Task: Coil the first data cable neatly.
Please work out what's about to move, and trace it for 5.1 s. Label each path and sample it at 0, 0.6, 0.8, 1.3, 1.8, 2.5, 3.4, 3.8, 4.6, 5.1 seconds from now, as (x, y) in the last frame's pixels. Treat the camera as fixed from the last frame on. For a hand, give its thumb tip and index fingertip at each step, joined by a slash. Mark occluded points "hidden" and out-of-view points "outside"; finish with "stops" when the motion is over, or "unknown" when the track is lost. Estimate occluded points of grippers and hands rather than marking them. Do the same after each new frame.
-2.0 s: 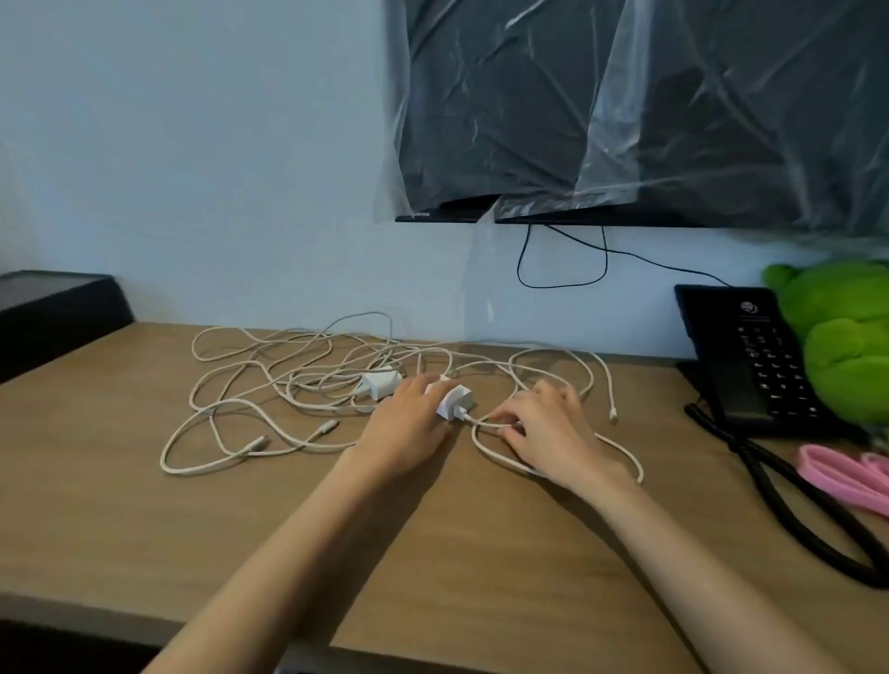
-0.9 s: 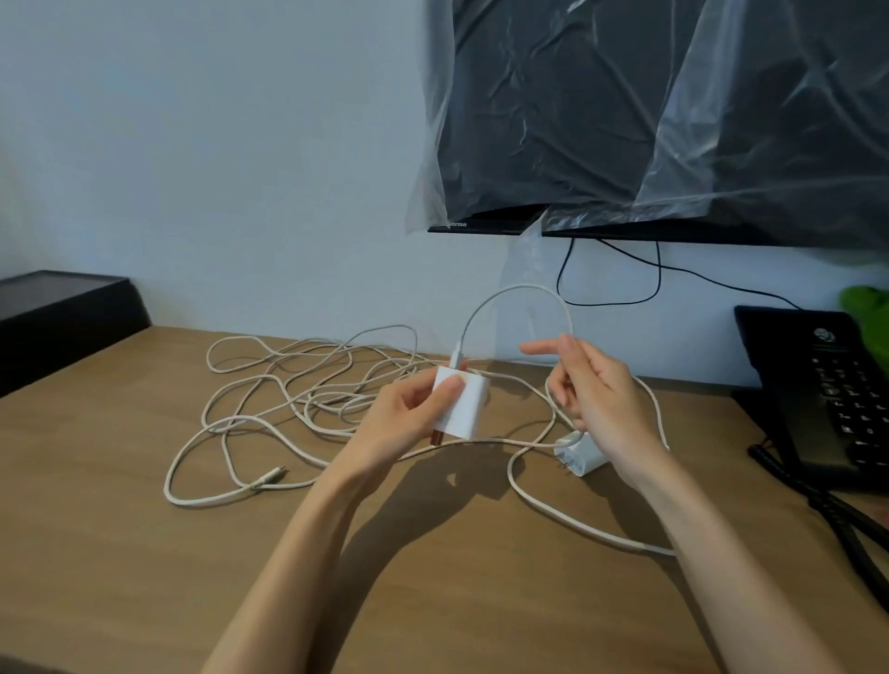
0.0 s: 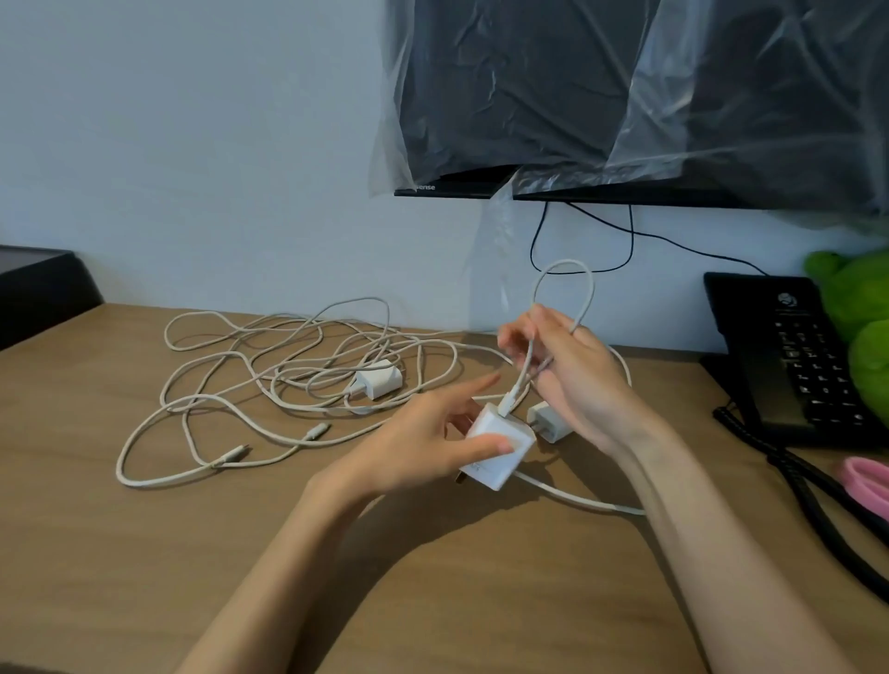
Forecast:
white data cable with large charger: (506, 424) (552, 410) (579, 411) (525, 414) (503, 422) (466, 382) (419, 417) (410, 416) (472, 375) (499, 362)
left hand: (514, 438)/(510, 363) (491, 414)/(479, 446) (448, 392)/(431, 410) (427, 352)/(430, 354) (450, 349)/(432, 340) (438, 378)/(427, 381) (386, 416)/(380, 405) (380, 403)/(380, 407) (386, 387)/(400, 402) (446, 398)/(450, 395)
right hand: (531, 310)/(525, 343) (571, 275)/(573, 308) (557, 295)/(562, 326) (481, 363)/(466, 342) (452, 357)/(446, 388) (492, 387)/(481, 382) (418, 454)/(437, 407) (400, 483)/(422, 407) (502, 386)/(491, 397) (515, 367)/(507, 391)

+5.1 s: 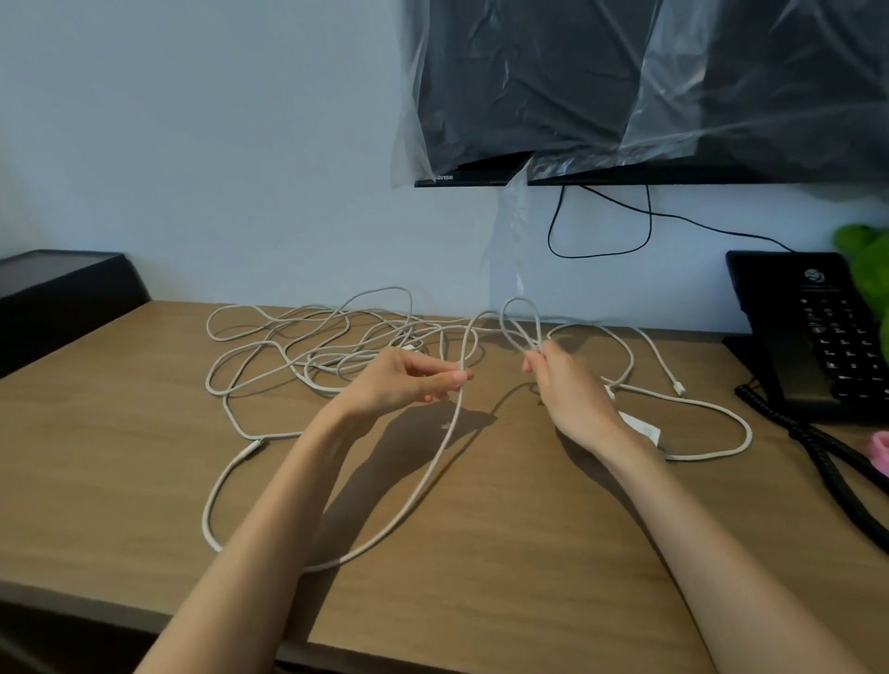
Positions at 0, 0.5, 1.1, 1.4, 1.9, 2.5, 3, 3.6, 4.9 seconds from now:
white data cable with large charger: (517, 342) (513, 357) (508, 386) (508, 394) (542, 394) (563, 400) (560, 407) (570, 406) (523, 405)
left hand: (466, 376)/(470, 374) (487, 379)/(483, 373) (468, 351)/(459, 347) (476, 353)/(467, 356) (482, 356)/(473, 362) (560, 510)/(542, 503) (464, 400)/(471, 414) (443, 375)/(446, 391) (453, 357)/(451, 354)
right hand: (532, 347)/(525, 371) (511, 357)/(503, 378) (495, 364)/(497, 386) (486, 378)/(486, 391) (510, 359)/(506, 372) (546, 333)/(536, 340) (519, 350)/(506, 363) (547, 345)/(533, 358) (489, 380)/(489, 396)

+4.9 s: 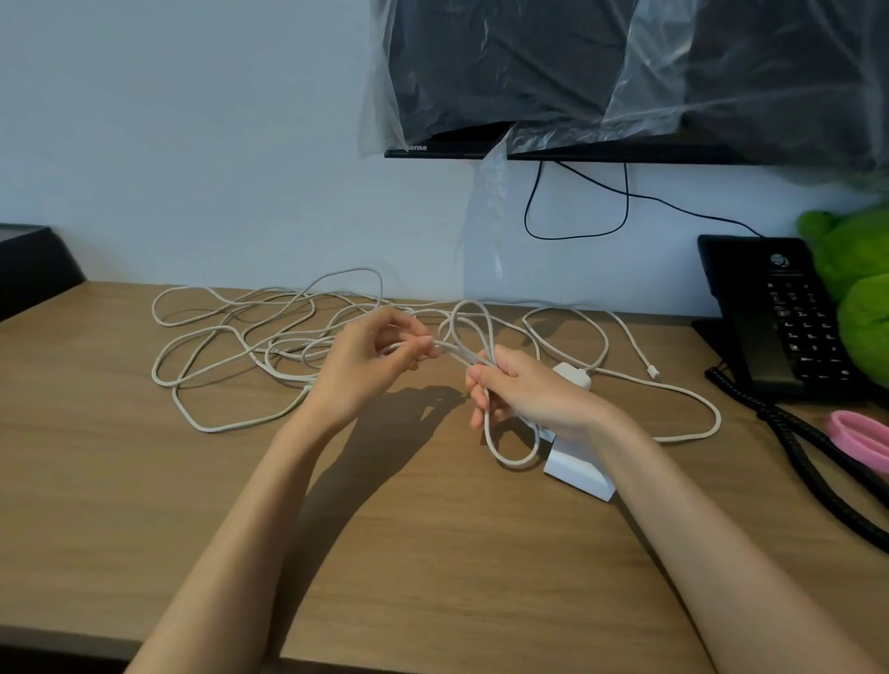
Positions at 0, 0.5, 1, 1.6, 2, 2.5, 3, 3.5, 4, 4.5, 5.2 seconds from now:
white data cable with large charger: (503, 392) (528, 370) (525, 360) (470, 405) (446, 369) (502, 327) (520, 331) (471, 387) (476, 378) (472, 379) (495, 361)
left hand: (430, 342)/(427, 339) (398, 319)/(405, 329) (402, 310)/(416, 324) (433, 323)/(436, 342) (432, 335)/(439, 336) (471, 370)/(492, 359) (453, 361)/(455, 360) (442, 343)/(433, 333) (441, 342)/(431, 342) (436, 346)/(423, 341) (454, 353)/(466, 333)
right hand: (467, 366)/(467, 383) (487, 322)/(498, 356) (497, 336)/(500, 365) (441, 420)/(476, 424) (418, 388)/(445, 407) (477, 321)/(487, 300) (497, 331)/(518, 333) (447, 399)/(437, 405) (447, 398)/(446, 385) (441, 403)/(449, 401) (472, 360)/(471, 378)

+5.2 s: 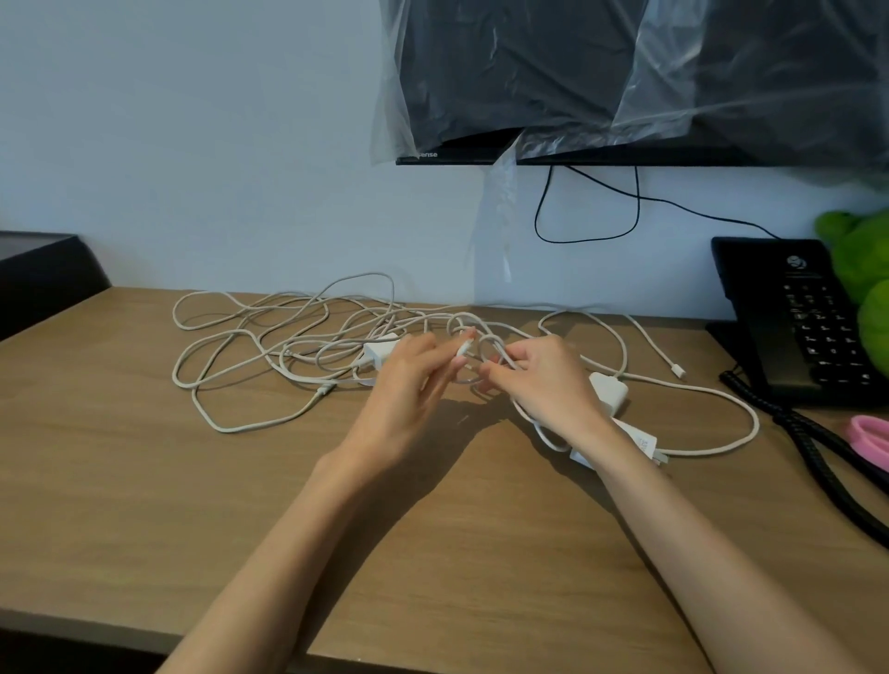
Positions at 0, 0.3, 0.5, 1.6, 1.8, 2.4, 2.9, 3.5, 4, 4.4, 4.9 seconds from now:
white data cable with large charger: (504, 364) (508, 361) (503, 363) (482, 367) (480, 368) (480, 364) (483, 363) (475, 377) (451, 410) (434, 418) (455, 404)
left hand: (464, 356)/(476, 336) (466, 362)/(481, 353) (477, 370)/(479, 351) (463, 362)/(467, 364) (461, 357)/(462, 369) (464, 350)/(459, 358) (466, 353)/(432, 315) (452, 360)/(458, 362) (443, 344)/(449, 358) (414, 321)/(420, 324) (439, 358)/(449, 361)
right hand: (482, 363)/(481, 381) (482, 360)/(482, 375) (472, 360)/(470, 364) (453, 371)/(469, 354) (455, 375)/(464, 351) (456, 371)/(453, 352) (458, 372)/(451, 355) (453, 385)/(456, 386) (432, 416)/(438, 418) (419, 422)/(412, 412) (436, 412)/(446, 419)

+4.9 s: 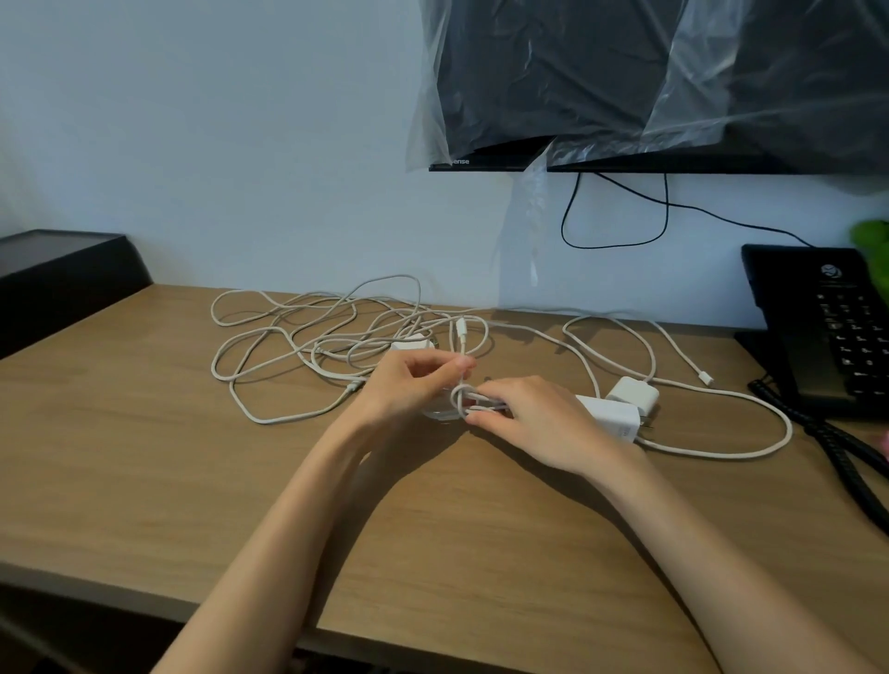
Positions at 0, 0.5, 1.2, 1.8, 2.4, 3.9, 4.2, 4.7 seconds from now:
white data cable with large charger: (482, 403) (468, 415) (502, 414) (493, 422) (463, 415) (516, 424) (517, 421) (358, 422)
left hand: (468, 357)/(476, 361) (467, 365)/(461, 363) (450, 370)/(457, 374) (440, 389)/(453, 391) (428, 389)/(424, 394) (481, 444)/(493, 383) (463, 433)/(477, 399) (281, 452)/(299, 406)
right hand: (463, 410)/(472, 417) (453, 423)/(462, 429) (515, 445)/(515, 369) (518, 443)/(511, 396) (428, 432)/(433, 397) (559, 451)/(550, 385) (574, 430)/(562, 404) (398, 436)/(392, 404)

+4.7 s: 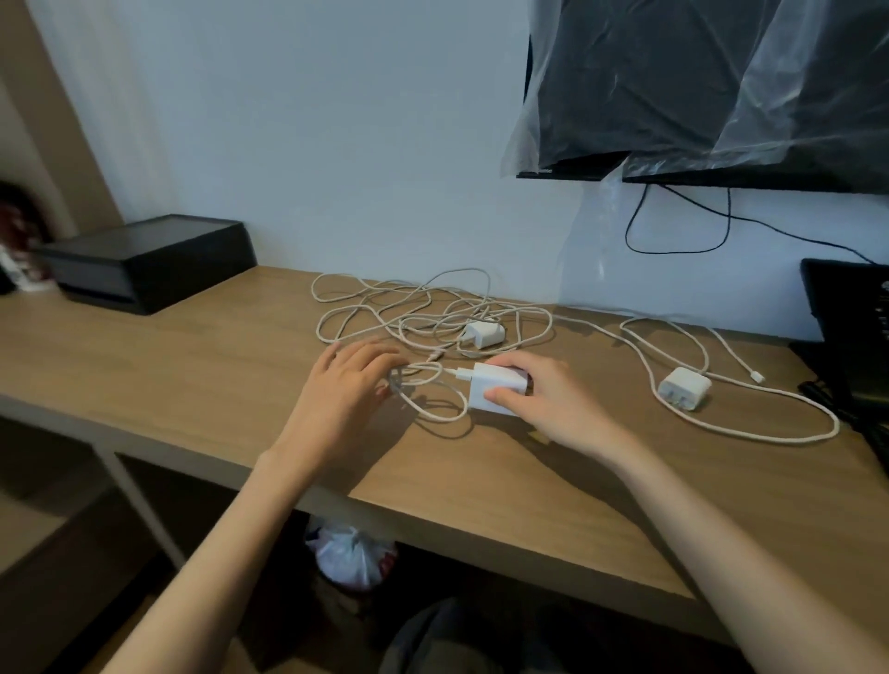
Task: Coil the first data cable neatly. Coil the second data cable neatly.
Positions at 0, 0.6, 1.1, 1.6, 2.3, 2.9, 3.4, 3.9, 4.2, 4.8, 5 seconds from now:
white data cable with large charger: (442, 384) (331, 376) (310, 362) (289, 360) stops
white data cable with small charger: (685, 388) (685, 388) (685, 388) (685, 388) (685, 388) (685, 388) (666, 385) (636, 383) (629, 354) (574, 317) (582, 327)
left hand: (386, 396)/(403, 360) (272, 370)/(302, 338) (254, 361)/(283, 314) (393, 338)/(396, 309) (381, 354)/(395, 322) (602, 324)/(614, 292) (646, 360)/(645, 341) (646, 390)/(631, 368) (624, 364)/(624, 332) (578, 333)/(575, 290) (607, 326)/(593, 317)
right hand: (485, 388)/(479, 364) (362, 372)/(365, 357) (345, 351)/(348, 348) (453, 345)/(442, 333) (508, 344)/(500, 322) (691, 372)/(677, 347) (680, 399)/(674, 367) (660, 393)/(652, 374) (675, 342)/(685, 353) (704, 254)/(680, 254) (704, 269)/(686, 266)

